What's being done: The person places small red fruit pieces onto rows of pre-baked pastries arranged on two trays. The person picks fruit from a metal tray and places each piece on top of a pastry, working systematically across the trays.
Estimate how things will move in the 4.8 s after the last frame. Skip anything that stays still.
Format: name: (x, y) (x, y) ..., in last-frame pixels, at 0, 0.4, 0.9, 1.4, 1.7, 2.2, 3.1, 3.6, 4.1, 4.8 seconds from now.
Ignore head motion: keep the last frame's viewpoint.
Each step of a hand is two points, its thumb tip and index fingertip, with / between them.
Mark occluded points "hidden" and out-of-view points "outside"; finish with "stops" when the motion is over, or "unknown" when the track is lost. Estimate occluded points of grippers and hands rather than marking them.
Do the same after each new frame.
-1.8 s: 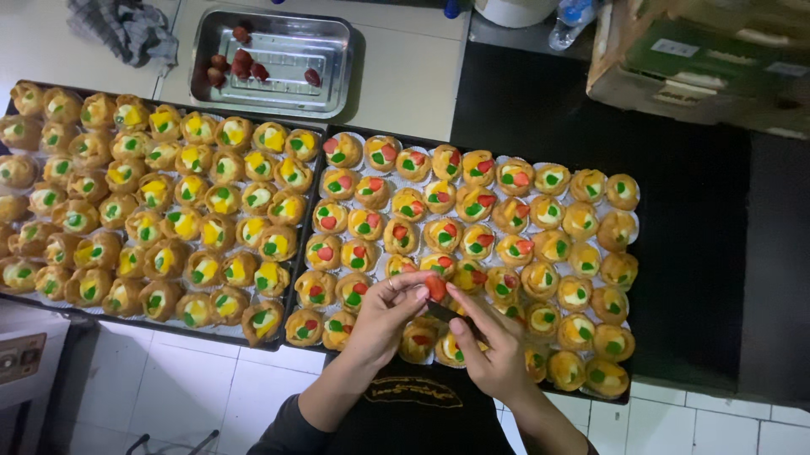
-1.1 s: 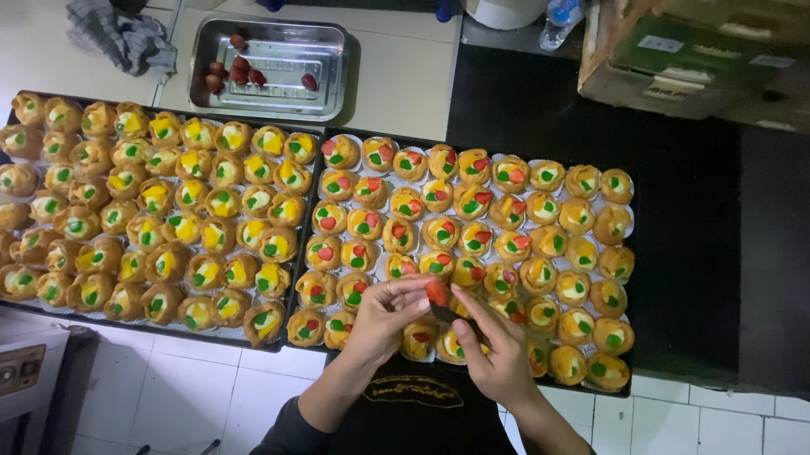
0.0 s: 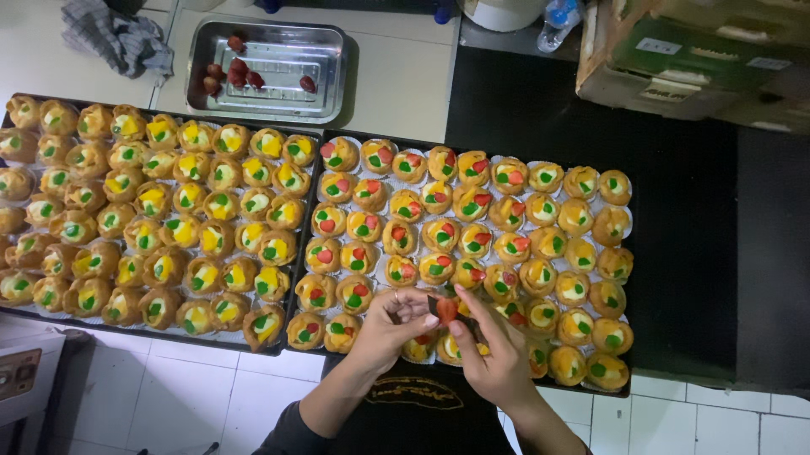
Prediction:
red strawberry: (444, 310) (448, 316) (445, 317) (444, 321) (452, 305) (457, 304) (446, 292) (450, 299) (455, 302) (447, 301)
small dark knife: (458, 317) (462, 321) (457, 316) (458, 310) (487, 309) (593, 174) (522, 256) (464, 324) stops
strawberry slice: hidden hidden hidden hidden (464, 303) (571, 172) (559, 174) stops
left hand: (436, 320)/(438, 304) (439, 325)/(440, 311) (440, 330)/(437, 313) (442, 326)/(441, 312) (458, 315)/(456, 304) (447, 310)/(454, 297) (440, 299)/(443, 281) (442, 309)/(447, 292) (444, 312)/(449, 289) (438, 303)/(444, 294)
right hand: (455, 327)/(459, 290) (461, 329)/(468, 292) (458, 331)/(455, 304) (468, 333)/(468, 303) (464, 315)/(465, 304) (565, 174)/(569, 169) (520, 277)/(508, 261) (469, 334)/(468, 299) (468, 334)/(468, 296) (463, 338)/(462, 302)

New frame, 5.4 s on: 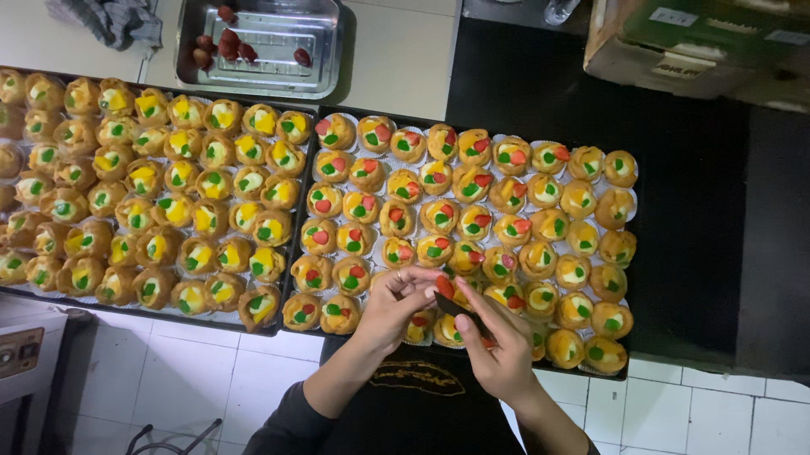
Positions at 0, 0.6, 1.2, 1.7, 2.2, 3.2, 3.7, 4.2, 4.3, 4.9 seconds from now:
small dark knife: (454, 310) (453, 309) (461, 311) (465, 309) (456, 304) (533, 274) (556, 188) (479, 293) (479, 299) (468, 316)
strawberry slice: hidden hidden hidden hidden hidden (501, 263) (547, 197) stops
left hand: (436, 291)/(442, 278) (438, 300)/(446, 286) (438, 304)/(443, 292) (435, 305)/(439, 295) (437, 306)/(438, 293) (463, 297)/(457, 277) (448, 288)/(446, 273) (444, 284)/(444, 270) (446, 286)/(449, 269) (437, 289)/(443, 276)
right hand: (458, 321)/(460, 282) (457, 321)/(464, 279) (460, 320)/(469, 280) (462, 317)/(472, 281) (455, 314)/(450, 292) (504, 268)/(509, 265) (548, 197)/(560, 189) (460, 295)/(464, 280) (461, 298)/(465, 285) (453, 310)/(455, 292)

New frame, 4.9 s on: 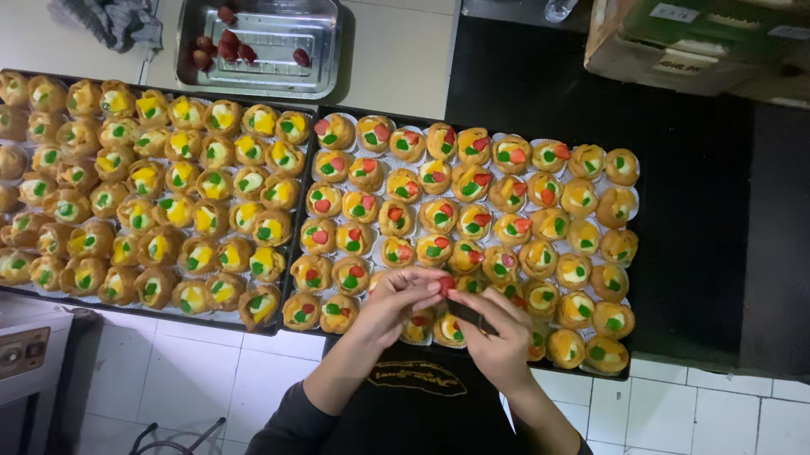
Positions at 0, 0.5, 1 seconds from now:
right hand: (452, 309)/(454, 291) (454, 308)/(459, 281) (471, 312)/(447, 284)

